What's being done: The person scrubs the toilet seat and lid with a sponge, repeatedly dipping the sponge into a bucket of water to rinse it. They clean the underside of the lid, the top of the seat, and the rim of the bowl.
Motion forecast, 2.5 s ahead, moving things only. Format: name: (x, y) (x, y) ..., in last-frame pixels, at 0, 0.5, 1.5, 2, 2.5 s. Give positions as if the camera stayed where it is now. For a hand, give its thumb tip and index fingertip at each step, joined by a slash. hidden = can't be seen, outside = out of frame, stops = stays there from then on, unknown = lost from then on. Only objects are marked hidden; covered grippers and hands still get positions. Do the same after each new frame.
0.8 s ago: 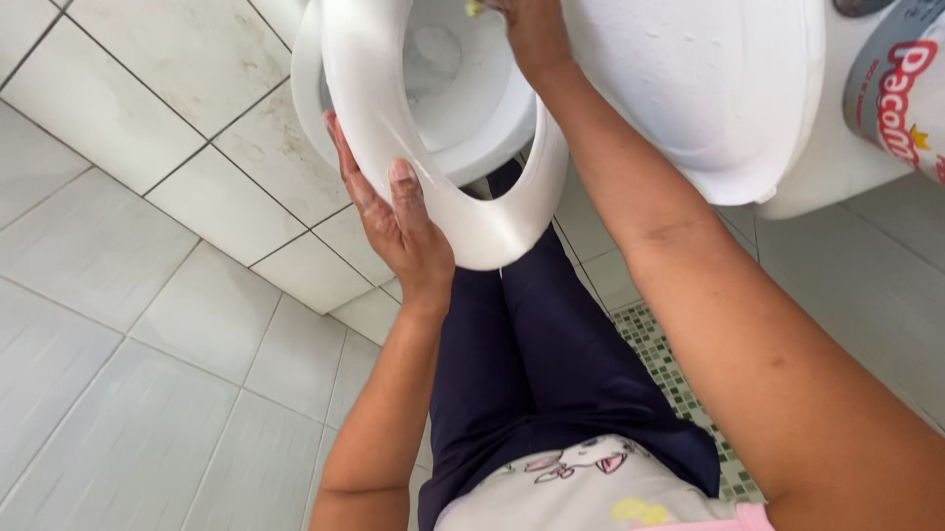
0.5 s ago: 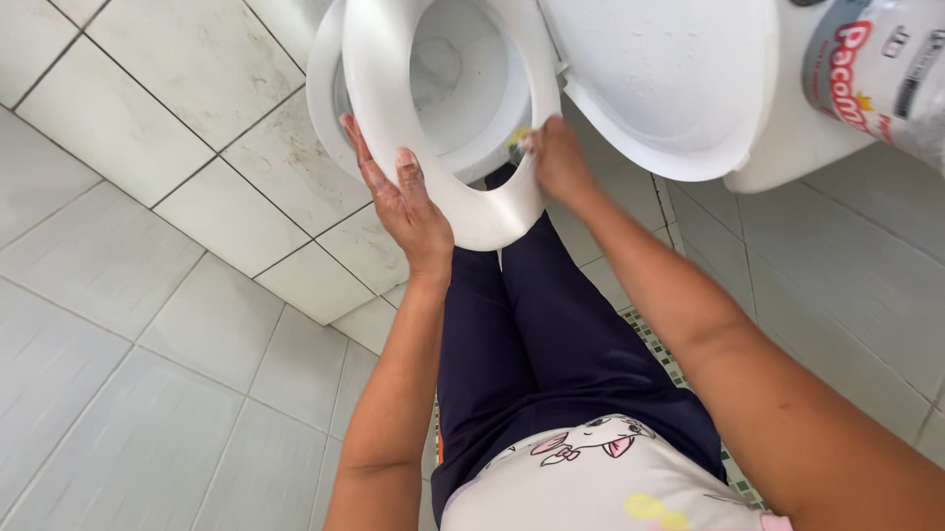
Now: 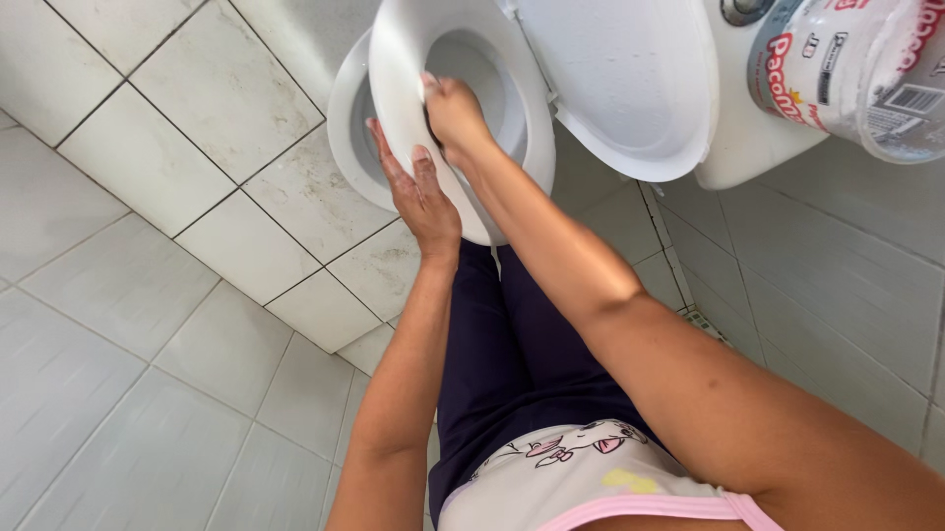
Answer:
white toilet seat: (458, 103) (450, 108) (555, 110) (612, 60) (623, 44)
yellow and green sponge: (480, 122) (438, 83) (917, 192) (830, 58) (903, 31)
left hand: (418, 148)/(378, 121) (416, 150)/(377, 121) (547, 84)/(475, 46) (674, 48)/(567, 18) (684, 33)/(586, 13)
right hand: (423, 74)/(407, 87) (435, 51)/(426, 48) (912, 216)/outside (848, 82)/(858, 50) (944, 40)/outside

